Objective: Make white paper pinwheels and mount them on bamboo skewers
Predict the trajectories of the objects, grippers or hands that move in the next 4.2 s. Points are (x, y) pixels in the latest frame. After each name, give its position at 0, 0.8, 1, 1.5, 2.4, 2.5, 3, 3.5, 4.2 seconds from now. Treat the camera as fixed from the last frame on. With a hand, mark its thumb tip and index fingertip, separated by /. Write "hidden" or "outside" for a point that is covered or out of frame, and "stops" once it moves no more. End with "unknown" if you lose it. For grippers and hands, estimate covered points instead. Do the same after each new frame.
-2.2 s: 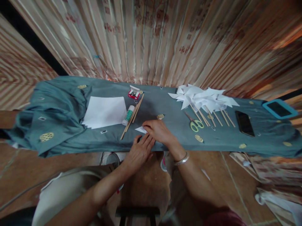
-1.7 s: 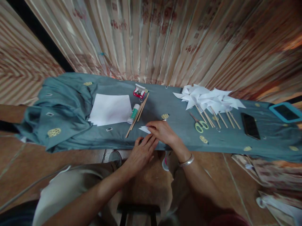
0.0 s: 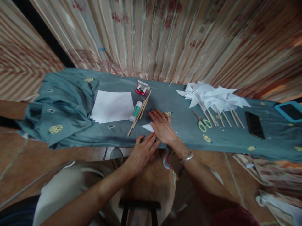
creased white paper square: (149, 127) (148, 127) (148, 127) (147, 125) (157, 126) (156, 127) (157, 125) stops
left hand: (154, 153)/(160, 140) (150, 150)/(156, 140) (148, 148)/(154, 136) (145, 146)/(151, 131) (145, 144)/(151, 132) (144, 143)/(151, 132) (145, 141)/(151, 131) stops
right hand: (151, 123)/(149, 114) (149, 122)/(147, 114) (149, 122)/(147, 114) (149, 123)/(147, 114) (170, 121)/(168, 109) (164, 130)/(159, 119) (154, 142)/(155, 128) (158, 141)/(161, 127) (158, 147)/(159, 133)

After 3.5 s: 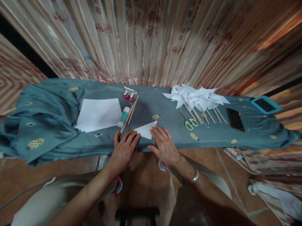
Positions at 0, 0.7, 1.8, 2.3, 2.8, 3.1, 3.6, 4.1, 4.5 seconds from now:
creased white paper square: (147, 130) (147, 130) (147, 129) (147, 129) (147, 129) (147, 130) (144, 131) (152, 113) (149, 118)
left hand: (134, 146)/(140, 135) (135, 145)/(141, 135) (135, 144)/(142, 135) (134, 144)/(142, 135) (135, 144)/(140, 135) (134, 143)/(140, 135) (136, 137)/(139, 134) (144, 125)/(139, 114) (147, 124)/(148, 125)
right hand: (147, 145)/(149, 130) (148, 150)/(148, 137) (142, 156)/(146, 137) (140, 154)/(143, 137) (147, 149)/(148, 134) (154, 132)/(155, 122) (148, 125)/(153, 112) (167, 113)/(167, 109) (165, 116)/(164, 112)

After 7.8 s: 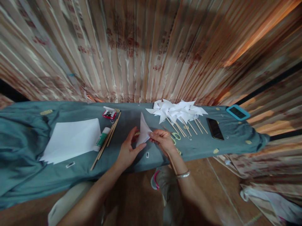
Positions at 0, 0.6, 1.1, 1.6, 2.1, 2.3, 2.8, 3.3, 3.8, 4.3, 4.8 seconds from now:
creased white paper square: (144, 132) (135, 134) (128, 136) (122, 132) (117, 128) (125, 132) (120, 123) (112, 118) (114, 120) stops
green-handled scissors: (174, 136) (174, 136) (174, 136) (170, 136) (149, 137) (143, 143) (143, 138) (128, 158) stops
left hand: (145, 144)/(138, 129) (128, 134)/(132, 131) (116, 134)/(119, 132) (110, 135)/(113, 133) (104, 132)/(107, 131) (113, 133)/(115, 133) (122, 140)/(119, 140) (115, 135)/(112, 134) (116, 137)/(114, 135) stops
right hand: (149, 134)/(151, 137) (153, 134)/(154, 136) (151, 135)/(151, 138) (172, 141)/(170, 137) (147, 141)/(147, 136) (136, 142)/(140, 138) (138, 139)/(137, 138) (123, 165)/(121, 160) stops

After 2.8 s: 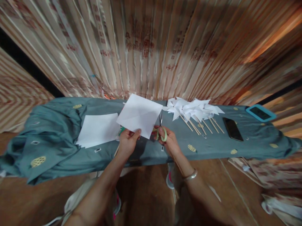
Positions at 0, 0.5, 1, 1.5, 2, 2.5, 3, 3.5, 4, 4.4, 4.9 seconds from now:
creased white paper square: (140, 115) (133, 110) (135, 112) (136, 113) (136, 114) (135, 114) (135, 113) (138, 114) (138, 115) (140, 115) (141, 118)
green-handled scissors: (161, 130) (145, 147) (145, 147) (145, 146) (145, 145) (145, 144) (145, 145) (146, 143) (148, 143) (149, 142) (150, 142)
left hand: (143, 130)/(139, 131) (136, 126)/(132, 125) (137, 127)/(135, 126) (137, 128)/(135, 128) (137, 128)/(135, 127) (138, 127)/(134, 126) (137, 127)/(134, 126) (139, 128)/(136, 128) (140, 129)/(137, 129) (142, 130)/(139, 130) (144, 132)/(141, 132)
right hand: (157, 130)/(154, 130) (144, 151)/(140, 149) (143, 151)/(141, 148) (143, 150)/(141, 148) (143, 150)/(141, 148) (143, 151)/(142, 148) (142, 153)/(142, 148) (143, 151)/(143, 147) (143, 151)/(143, 146) (143, 150)/(143, 146) (144, 148)/(147, 148)

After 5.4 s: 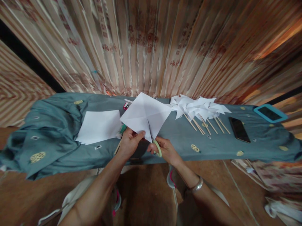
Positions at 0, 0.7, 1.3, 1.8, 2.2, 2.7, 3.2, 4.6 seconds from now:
creased white paper square: (146, 116) (145, 115) (145, 117) (131, 111) (157, 131) (163, 120) (135, 114) (139, 116)
green-handled scissors: (154, 141) (154, 141) (154, 141) (161, 143) (179, 130) (183, 127) (163, 141) (158, 148)
left hand: (146, 131)/(143, 131) (146, 131)/(143, 130) (146, 131)/(143, 129) (135, 126)/(132, 126) (143, 136)/(143, 138) (149, 129)/(149, 129) (128, 117)/(128, 115) (132, 118)/(131, 116)
right hand: (148, 146)/(148, 149) (147, 146)/(151, 149) (147, 145)/(148, 147) (160, 147)/(155, 146) (171, 131)/(169, 128) (173, 126)/(173, 125) (161, 144)/(154, 142) (155, 155)/(149, 151)

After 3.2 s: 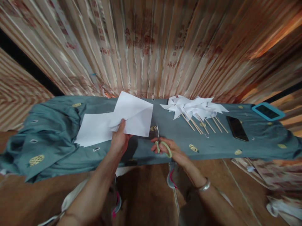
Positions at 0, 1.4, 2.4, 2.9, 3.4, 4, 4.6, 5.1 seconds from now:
creased white paper square: (132, 116) (136, 118) (134, 118) (135, 118) (138, 119) (140, 121) stops
green-handled scissors: (159, 142) (155, 149) (153, 149) (153, 149) (154, 147) (154, 146) stops
left hand: (125, 119)/(125, 116) (129, 120)/(128, 117) (126, 120)/(125, 117) (127, 120)/(126, 117) (131, 122)/(129, 118) (135, 123)/(133, 121) stops
right hand: (158, 144)/(152, 143) (152, 156)/(147, 152) (150, 158)/(148, 153) (150, 158)/(148, 152) (151, 156)/(149, 150) (149, 156)/(149, 152) stops

